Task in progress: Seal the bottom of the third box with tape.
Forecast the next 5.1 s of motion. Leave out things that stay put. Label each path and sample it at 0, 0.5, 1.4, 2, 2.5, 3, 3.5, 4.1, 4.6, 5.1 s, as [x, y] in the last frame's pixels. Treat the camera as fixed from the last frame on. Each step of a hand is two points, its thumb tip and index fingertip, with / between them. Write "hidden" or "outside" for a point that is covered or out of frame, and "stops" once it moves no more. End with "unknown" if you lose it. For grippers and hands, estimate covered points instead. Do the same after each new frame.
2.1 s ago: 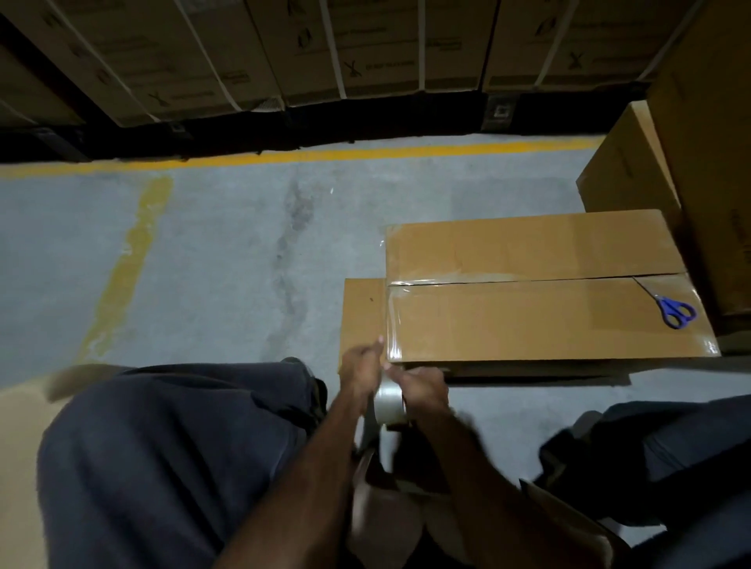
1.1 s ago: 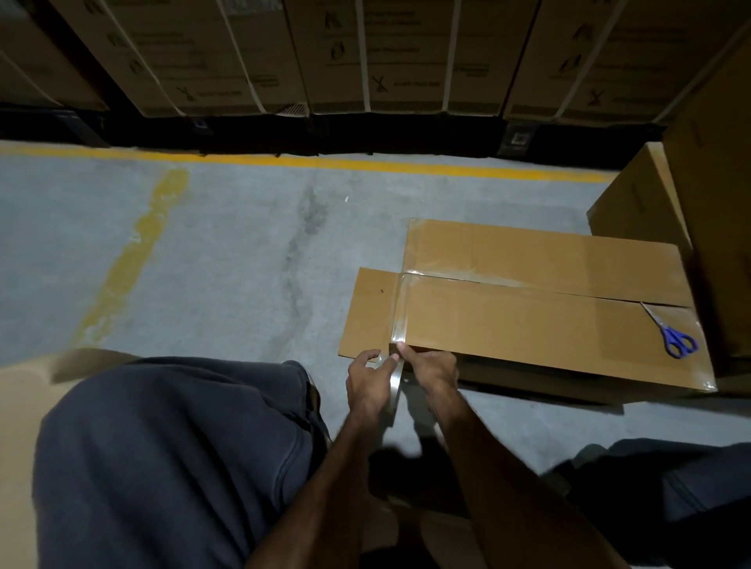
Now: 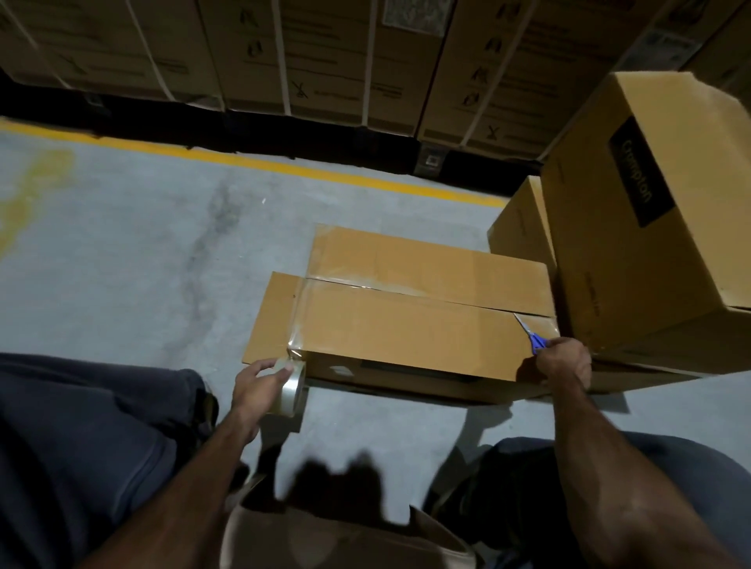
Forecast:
clear tape roll: [290, 388] [288, 390] [281, 402] [279, 406] [282, 406] [280, 407] [279, 406] [280, 407] [277, 427] [238, 383]
blue-handled scissors: [534, 338] [448, 322] [316, 380] [316, 374] [318, 371] [314, 370] [302, 371] [307, 371] [314, 371] [315, 375]
left hand: [290, 363]/[282, 363] [290, 365]/[280, 362] [288, 371]/[278, 368] [289, 372]/[284, 373] [287, 368]/[283, 377] [288, 371]/[287, 374] [284, 371]/[286, 371] [283, 372]/[286, 372] [282, 388]/[286, 390] [245, 350]/[249, 347]
right hand: [542, 355]/[547, 355] [451, 338]/[460, 346] [322, 386]/[341, 393] [320, 377]/[341, 388] [316, 373]/[332, 388] [314, 374]/[336, 382] [296, 379]/[324, 383] [304, 384]/[330, 385] [322, 379]/[333, 380] [318, 383]/[332, 386]

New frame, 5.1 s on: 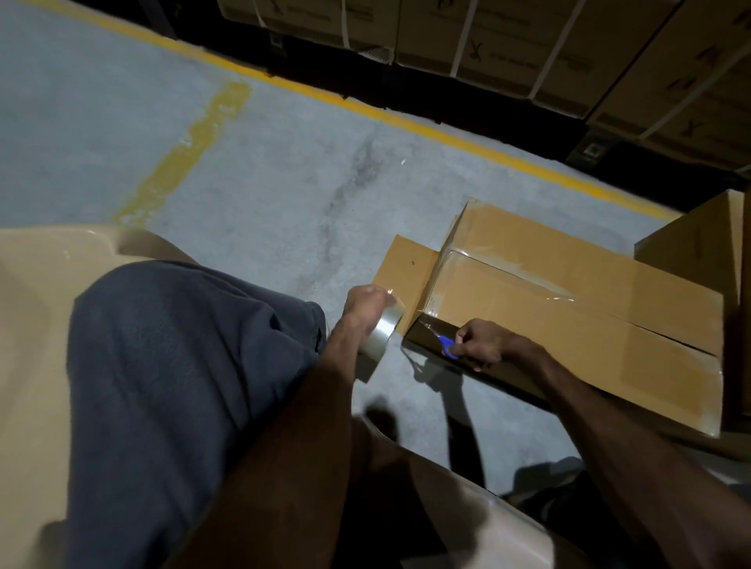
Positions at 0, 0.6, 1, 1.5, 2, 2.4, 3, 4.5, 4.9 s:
clear tape roll: [380, 330] [387, 227] [403, 199] [402, 190] [417, 187] [423, 188] [422, 185] [442, 165] [452, 147]
blue-handled scissors: [446, 344] [484, 302] [497, 284] stops
left hand: [393, 303]/[394, 300] [417, 201]/[418, 205] [433, 171]/[435, 176] [432, 155]/[433, 162] [446, 153]/[446, 158] [453, 156]/[453, 161] [450, 153]/[448, 159] [477, 129]/[475, 136] [484, 106]/[483, 113]
right hand: [448, 352]/[460, 359] [489, 315]/[498, 326] [515, 294]/[515, 299] [434, 317]/[443, 312] [422, 319]/[440, 316] [420, 317]/[431, 316] [422, 315]/[427, 312] [439, 298]/[444, 295] [444, 270]/[459, 250]

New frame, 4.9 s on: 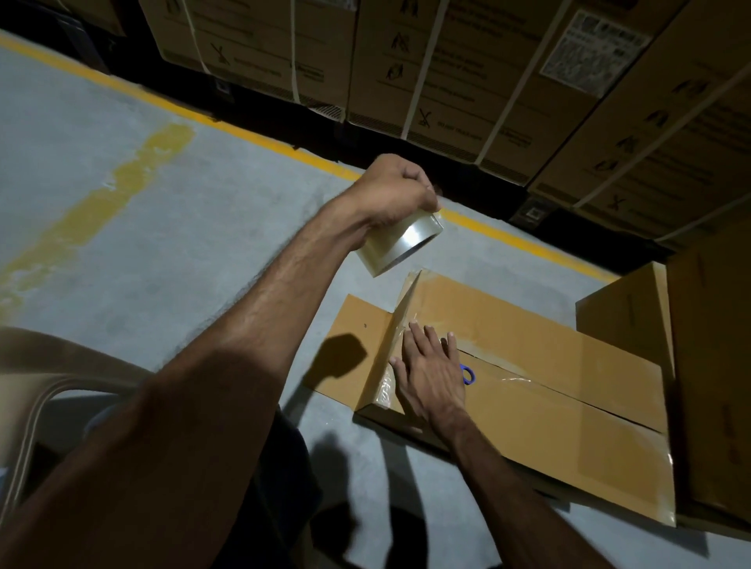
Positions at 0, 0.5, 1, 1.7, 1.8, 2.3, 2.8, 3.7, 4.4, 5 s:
clear tape roll: [400, 242] [393, 233] [398, 231] [400, 234] [402, 234] [405, 234] [406, 233] [397, 226] [397, 229] [410, 239]
left hand: [433, 203]/[433, 209] [426, 193]/[425, 199] [430, 189]/[428, 194] [434, 194]/[433, 199] [436, 195]/[434, 200] [438, 194]/[436, 200] [436, 195]/[433, 200] [427, 189]/[425, 191] [429, 191]/[431, 193] [443, 203]/[446, 204]
right hand: [396, 354]/[412, 328] [411, 304]/[428, 280] [423, 273]/[423, 269] [415, 265]/[416, 279] [412, 266]/[416, 279] [408, 269]/[421, 279] [417, 270]/[422, 273] [396, 324]/[408, 279] [366, 392]/[382, 368] [369, 421]/[377, 424]

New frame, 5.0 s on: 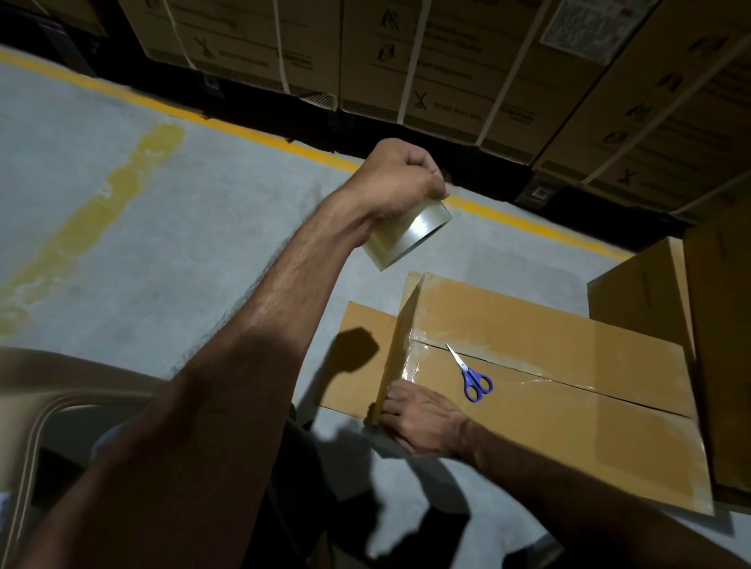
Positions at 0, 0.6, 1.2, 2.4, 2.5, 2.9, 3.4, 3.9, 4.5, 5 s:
clear tape roll: [407, 232] [414, 232] [410, 226] [461, 263] [464, 273] [477, 281] [502, 267] [490, 255] [445, 254] [170, 198]
blue-handled scissors: [471, 377] [471, 377] [471, 377] [486, 387] [487, 387] [559, 313] [584, 282] [585, 273] [562, 267] [236, 77]
left hand: [440, 192]/[443, 193] [447, 189]/[448, 192] [443, 187]/[441, 190] [493, 220]/[490, 227] [498, 230]/[495, 237] [510, 237]/[506, 244] [529, 219]/[525, 224] [530, 203]/[514, 203] [449, 164]/[460, 157] [183, 128]/[197, 129]
right hand: [377, 420]/[386, 421] [403, 356]/[411, 355] [420, 300]/[429, 277] [481, 400]/[494, 395] [481, 396]/[496, 394] [546, 322]/[541, 316] [563, 288]/[550, 278] [559, 282]/[541, 271] [550, 258]/[524, 246] [197, 221]/[223, 221]

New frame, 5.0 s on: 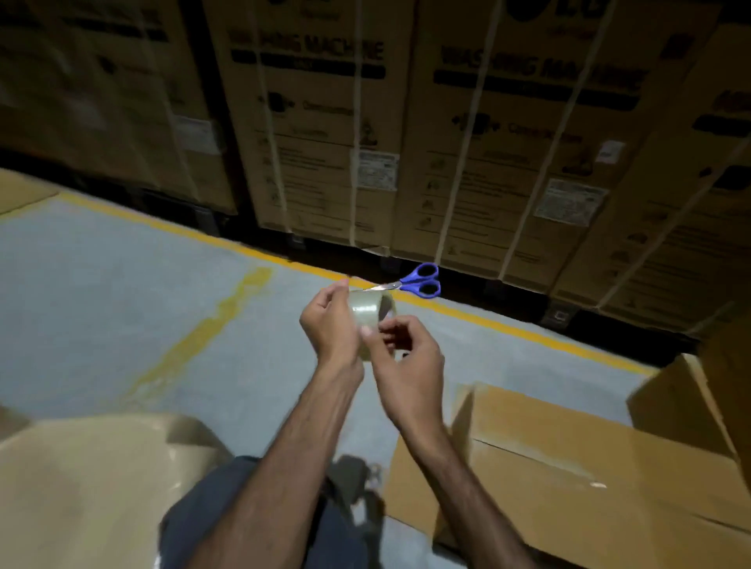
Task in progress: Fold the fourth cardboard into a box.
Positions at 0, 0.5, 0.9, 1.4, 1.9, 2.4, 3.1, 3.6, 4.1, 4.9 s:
clear tape roll: [371, 319] [29, 407] outside outside hidden hidden hidden hidden hidden hidden
blue-handled scissors: [412, 282] outside outside outside hidden hidden hidden hidden hidden hidden
brown ceiling fan cardboard box: [598, 483] [598, 483] [598, 483] [598, 483] [598, 483] [606, 501] [543, 488] [502, 448] [514, 428] [606, 325]
left hand: [346, 286]/[354, 287] [31, 460]/[17, 457] outside [33, 499]/[29, 507] [520, 401]/[518, 403] [603, 447]/[593, 424] [547, 429]/[529, 396] [500, 410]/[472, 387] [502, 380]/[475, 371] [480, 310]/[500, 323]
right hand: [364, 330]/[376, 330] [72, 425]/[81, 402] outside [58, 503]/[51, 492] [555, 453]/[545, 454] outside [612, 540]/[620, 566] [576, 462]/[597, 477] [584, 405]/[583, 411] outside

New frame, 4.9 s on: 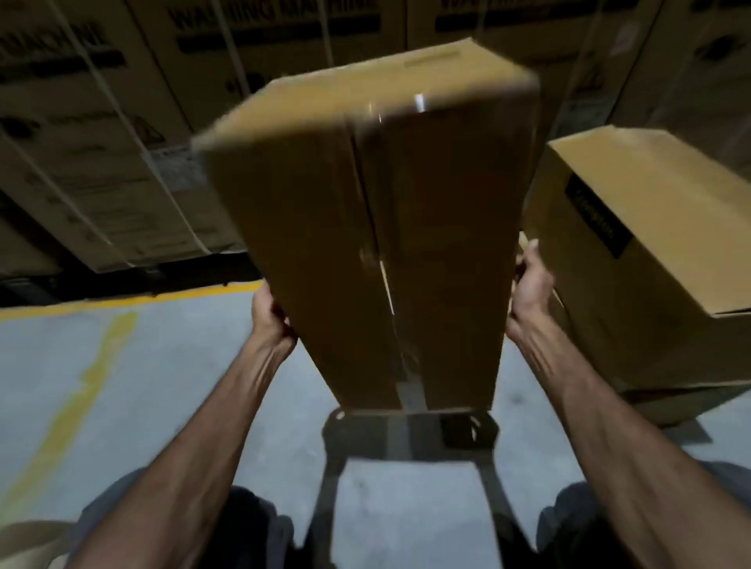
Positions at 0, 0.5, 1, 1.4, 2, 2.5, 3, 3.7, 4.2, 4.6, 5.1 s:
brown ceiling fan cardboard box: [387, 241] [394, 304] [400, 360] [399, 358] [398, 361] [394, 358] [400, 361] [413, 371] [417, 370] [424, 360] [426, 359]

